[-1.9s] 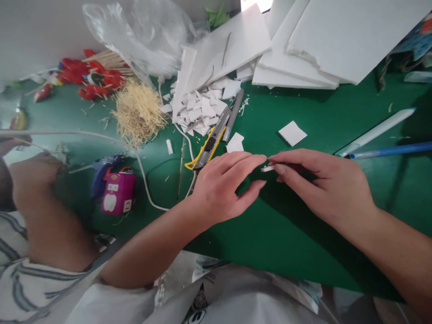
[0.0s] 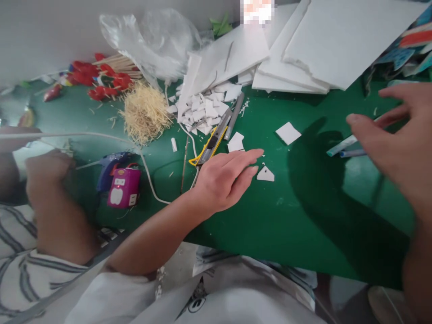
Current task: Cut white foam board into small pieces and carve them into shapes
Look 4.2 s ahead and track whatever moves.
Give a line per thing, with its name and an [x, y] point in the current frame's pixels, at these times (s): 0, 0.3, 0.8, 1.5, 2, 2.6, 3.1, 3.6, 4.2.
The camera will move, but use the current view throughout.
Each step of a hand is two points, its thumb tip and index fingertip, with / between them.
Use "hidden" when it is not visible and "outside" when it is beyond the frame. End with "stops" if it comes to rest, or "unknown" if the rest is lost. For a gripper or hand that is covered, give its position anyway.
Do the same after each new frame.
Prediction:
white marker with teal end: [351, 140] [359, 131] hidden [283, 196] [279, 183] [280, 184] [275, 180] [287, 182] hidden
left hand: [254, 169]/[266, 156] [255, 173]/[262, 166] [257, 174]/[264, 157] [267, 171]/[264, 167] [275, 171]/[267, 177] [274, 173]/[275, 181] [261, 163]/[265, 171] [222, 169]/[220, 172] [261, 178]/[265, 162]

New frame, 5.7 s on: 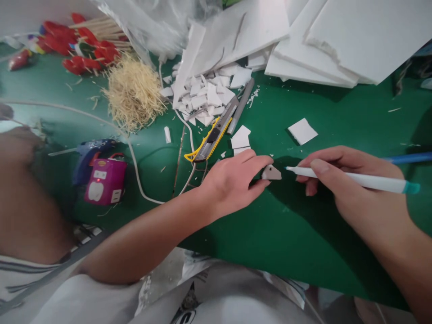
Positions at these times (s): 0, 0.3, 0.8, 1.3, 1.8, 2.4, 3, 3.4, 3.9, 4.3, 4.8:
white marker with teal end: [354, 180] [356, 183] [351, 185] [351, 185] [350, 186] [348, 185] [352, 190] [355, 187] [360, 187] [362, 188] [354, 191]
left hand: [263, 178]/[269, 164] [264, 178]/[270, 165] [263, 176]/[269, 168] [263, 178]/[270, 164] [266, 178]/[269, 168] [269, 177]/[269, 168] [266, 176]/[269, 168] [269, 181]/[262, 176] [272, 182]/[264, 175] [271, 179]/[272, 158] [269, 177]/[269, 166]
right hand: [304, 160]/[302, 169] [303, 163]/[302, 173] [306, 162]/[302, 178] [303, 165]/[302, 176] [303, 165]/[301, 180] [301, 165]/[303, 179] [304, 166]/[304, 183] [309, 166]/[306, 180] [310, 165]/[308, 176] [311, 165]/[309, 176] [307, 168]/[304, 182]

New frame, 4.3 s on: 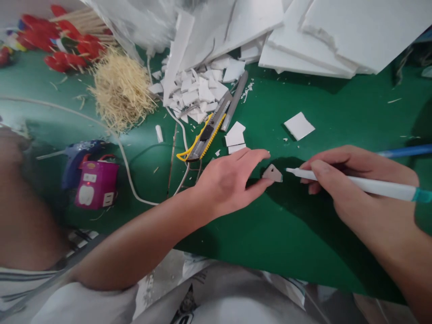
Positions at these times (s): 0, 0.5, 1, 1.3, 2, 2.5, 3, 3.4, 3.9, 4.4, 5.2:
white marker with teal end: [361, 184] [353, 188] [350, 186] [350, 186] [342, 183] [346, 182] [347, 186] [342, 183] [343, 184] [344, 187] [338, 180]
left hand: [267, 177]/[267, 155] [265, 175]/[265, 163] stops
right hand: [308, 161]/[306, 173] [303, 165]/[301, 179] [302, 166]/[300, 180] [304, 164]/[300, 180] [298, 165]/[298, 178] [300, 163]/[299, 177] [299, 163]/[298, 179] [296, 168]/[296, 180] [298, 164]/[296, 178] [293, 169]/[293, 181] [294, 164]/[293, 175]

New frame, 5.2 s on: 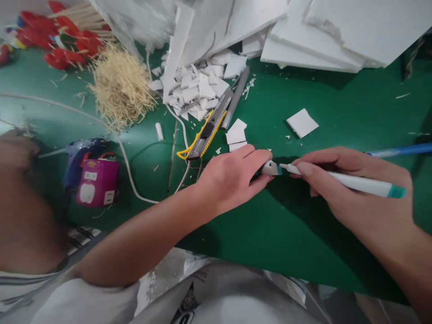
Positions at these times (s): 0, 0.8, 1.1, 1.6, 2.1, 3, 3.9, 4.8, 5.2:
white marker with teal end: [343, 179] [345, 182] [347, 183] [341, 179] [343, 180] [341, 179] [350, 185] [356, 183] [356, 187]
right hand: [297, 163]/[295, 173] [295, 164]/[296, 176] [295, 164]/[295, 176] [293, 163]/[292, 172] [296, 163]/[296, 174] [292, 165]/[291, 169] [305, 162]/[302, 181] [308, 162]/[306, 181] [309, 164]/[307, 183]

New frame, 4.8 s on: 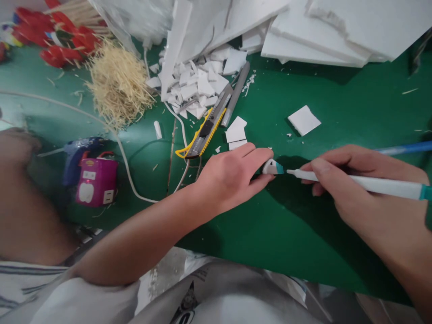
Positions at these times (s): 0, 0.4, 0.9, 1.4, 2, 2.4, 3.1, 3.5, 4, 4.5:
white marker with teal end: [361, 183] [360, 186] [353, 180] [351, 180] [350, 182] [349, 181] [353, 180] [350, 181] [351, 178] [346, 178]
right hand: [311, 160]/[308, 180] [312, 162]/[309, 182] [303, 160]/[300, 168] [300, 160]/[296, 168] [300, 162]/[296, 173] [301, 161]/[298, 176] [297, 161]/[294, 169] [305, 158]/[300, 176] [303, 157]/[297, 169] [297, 160]/[295, 172]

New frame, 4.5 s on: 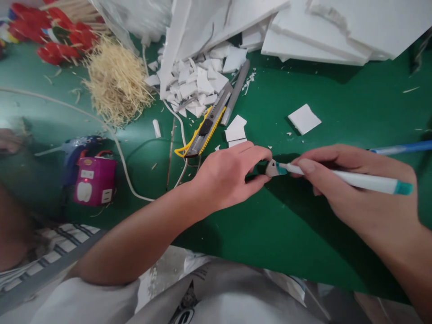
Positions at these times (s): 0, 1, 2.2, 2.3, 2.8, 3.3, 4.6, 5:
white marker with teal end: [346, 177] [352, 180] [343, 176] [348, 178] [348, 177] [352, 180] [356, 178] [364, 176]
left hand: [264, 173]/[267, 164] [264, 173]/[268, 165] [263, 175]/[267, 165] [262, 175]/[268, 165] [263, 174]/[268, 166] [263, 175]/[268, 166] [264, 176]/[269, 165] [275, 179]/[266, 162]
right hand: [296, 159]/[295, 171] [308, 159]/[302, 178] [293, 159]/[290, 167] [298, 156]/[294, 169] [294, 158]/[291, 167] [300, 159]/[296, 173] [302, 159]/[298, 175] [319, 153]/[306, 162]

